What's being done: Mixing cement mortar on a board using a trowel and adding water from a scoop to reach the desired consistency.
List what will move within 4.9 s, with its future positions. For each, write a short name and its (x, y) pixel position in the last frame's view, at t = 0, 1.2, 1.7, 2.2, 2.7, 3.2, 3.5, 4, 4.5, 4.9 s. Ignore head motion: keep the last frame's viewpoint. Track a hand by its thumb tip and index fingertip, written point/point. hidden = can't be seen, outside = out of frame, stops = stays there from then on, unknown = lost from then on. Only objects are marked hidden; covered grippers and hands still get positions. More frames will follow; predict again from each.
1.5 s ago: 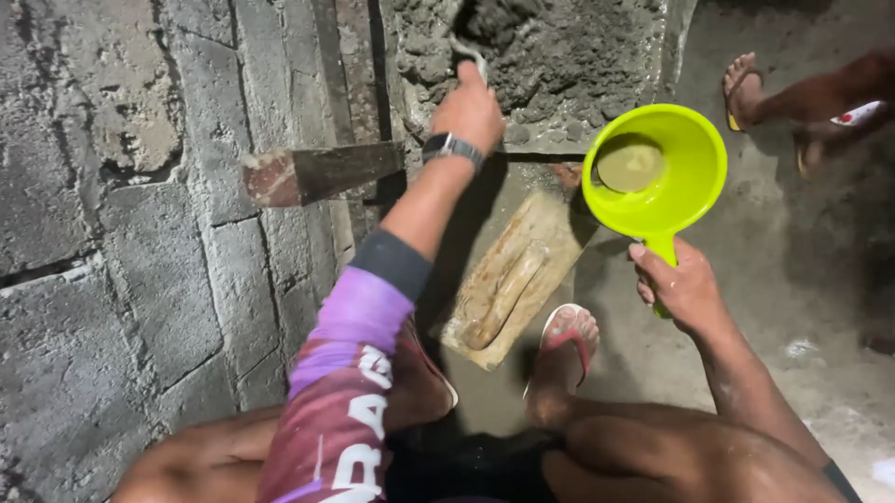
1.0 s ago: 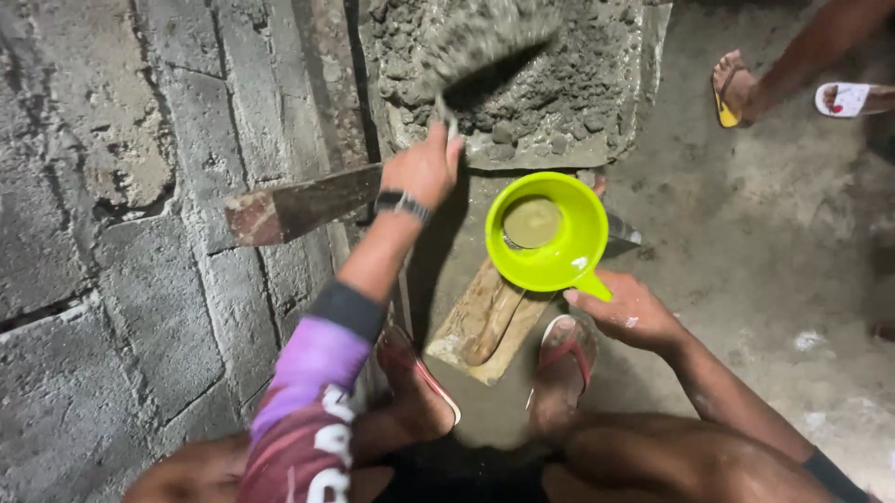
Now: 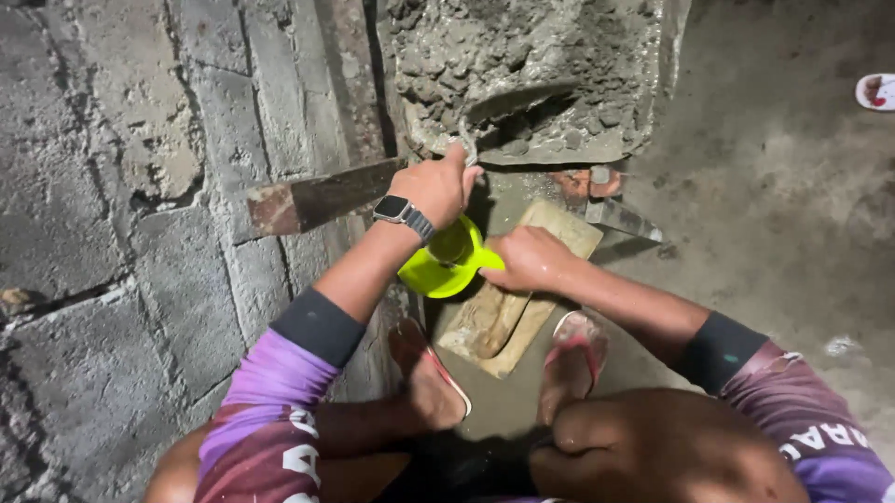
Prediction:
lime green plastic water scoop: (447, 263) (704, 152) (802, 103) (777, 48) (802, 82) (797, 91) (800, 100) (792, 94) (769, 51) (756, 58)
pointed metal trowel with wooden handle: (489, 112) (402, 21) (445, 102) (471, 53) (490, 123) (464, 7) (547, 154) (581, 133) (535, 56) (539, 63)
left hand: (477, 169)/(453, 166) (427, 66)/(431, 64) (454, 113)/(466, 135) (488, 121)/(482, 117) (470, 172)/(445, 165) (477, 44)/(464, 62) (526, 220)/(502, 219) (556, 191)/(534, 192) (533, 125)/(512, 132) (523, 137)/(501, 142)
right hand: (485, 271)/(501, 260) (716, 234)/(727, 227) (800, 187)/(803, 197) (765, 125)/(781, 131) (772, 161)/(776, 171) (768, 174)/(771, 186) (769, 179)/(765, 183) (759, 169)/(753, 171) (715, 108)/(713, 119) (702, 122)/(697, 125)

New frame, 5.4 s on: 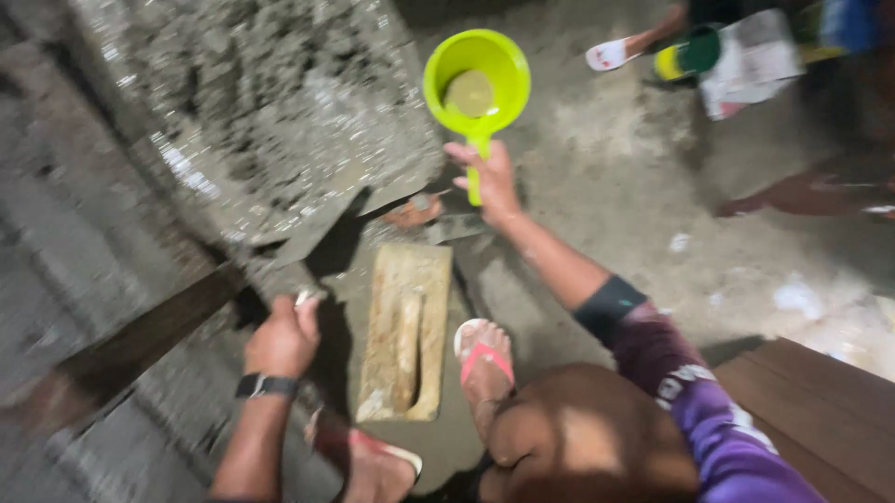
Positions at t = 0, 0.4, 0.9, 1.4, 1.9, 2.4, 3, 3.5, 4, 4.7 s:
lime green plastic water scoop: (477, 87) (508, 97) (507, 110) (497, 84) (476, 87) stops
pointed metal trowel with wooden handle: (308, 245) (224, 121) (170, 179) (238, 188) (235, 86) (159, 101) (124, 101) (216, 189) (249, 147) (260, 108)
left hand: (312, 301)/(293, 318) (243, 176)/(233, 188) (221, 211)/(251, 230) (306, 203)/(328, 208) (299, 96)/(305, 115) (218, 146)/(199, 151) (181, 129)/(180, 143) (282, 231)/(282, 239) (299, 199)/(307, 213) (308, 175)/(296, 180)
right hand: (463, 146)/(469, 145) (501, 156)/(502, 160) (502, 168)/(508, 174) (484, 143)/(484, 141) (469, 143)/(466, 141) stops

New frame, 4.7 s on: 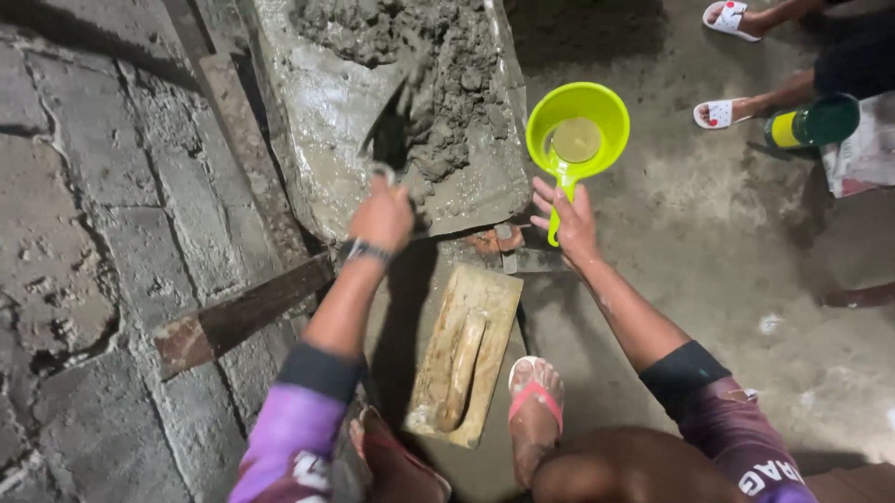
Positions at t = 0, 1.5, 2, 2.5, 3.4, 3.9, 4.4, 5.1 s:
lime green plastic water scoop: (578, 134) (643, 153) (641, 66) (608, 102) (587, 114) (583, 118) stops
pointed metal trowel with wooden handle: (383, 133) hidden (404, 162) (377, 164) (357, 142) (423, 113) (432, 2) (412, 98)
right hand: (559, 186)/(556, 183) (649, 133)/(649, 135) (608, 148)/(624, 153) (574, 177)/(587, 166) (555, 187)/(563, 174) (555, 187)/(557, 174) (552, 186)/(556, 172) (550, 193)/(556, 178)

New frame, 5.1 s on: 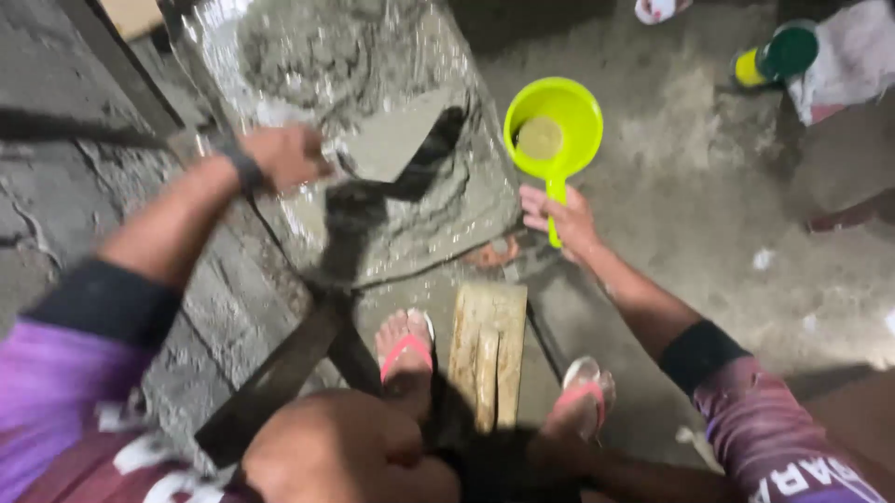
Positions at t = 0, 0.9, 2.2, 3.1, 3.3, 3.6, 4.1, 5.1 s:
pointed metal trowel with wooden handle: (389, 142) (438, 128) (420, 133) (379, 147) (340, 133) (339, 163) (391, 169) (381, 170)
left hand: (329, 165)/(322, 155) (432, 155)/(431, 175) (427, 160)/(427, 160) (354, 183)/(342, 195) (302, 161)/(277, 189) (301, 187)/(291, 199) (342, 194)/(338, 203) (348, 224)/(334, 225)

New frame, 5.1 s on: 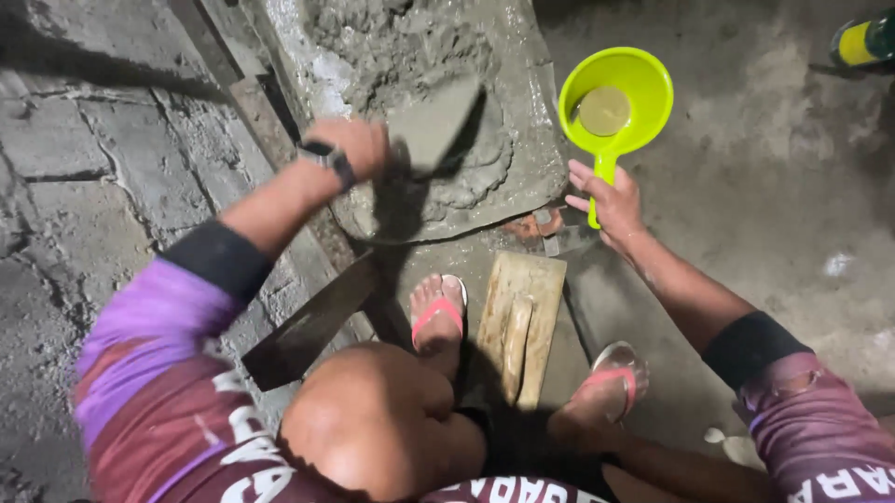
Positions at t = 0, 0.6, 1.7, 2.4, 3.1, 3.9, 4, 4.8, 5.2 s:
pointed metal trowel with wooden handle: (431, 126) (421, 99) (466, 85) (429, 124) (420, 56) (387, 145) (377, 102) (379, 41) (409, 62)
left hand: (394, 177)/(380, 178) (392, 124)/(367, 122) (433, 98)/(413, 103) (382, 141)/(374, 141) (370, 70)/(369, 58) (346, 165)/(333, 165) (336, 135)/(321, 131) (304, 90)/(300, 72) (349, 106)/(355, 93)

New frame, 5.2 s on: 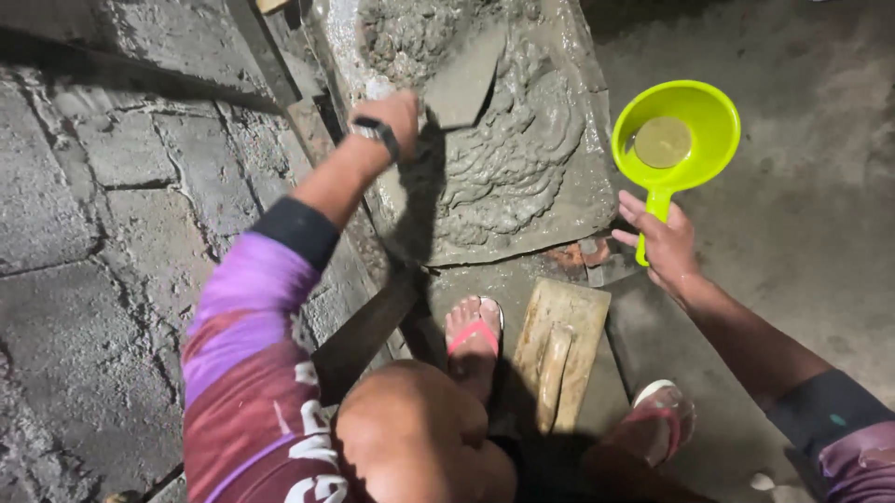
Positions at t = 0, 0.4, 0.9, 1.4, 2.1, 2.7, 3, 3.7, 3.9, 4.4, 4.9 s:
pointed metal trowel with wooden handle: (459, 87) (458, 67) (464, 112) (502, 78) (447, 111) (469, 108) (390, 72) (417, 55) (418, 104) (402, 129) (401, 114)
left hand: (398, 129)/(404, 116) (380, 91)/(386, 82) (400, 142)/(399, 130) (442, 101)/(429, 87) (390, 142)/(386, 145) (405, 143)/(411, 124) (328, 98)/(326, 97) (363, 116)/(361, 78) (354, 139)/(360, 111) (344, 152)/(341, 144) (354, 151)/(345, 146)

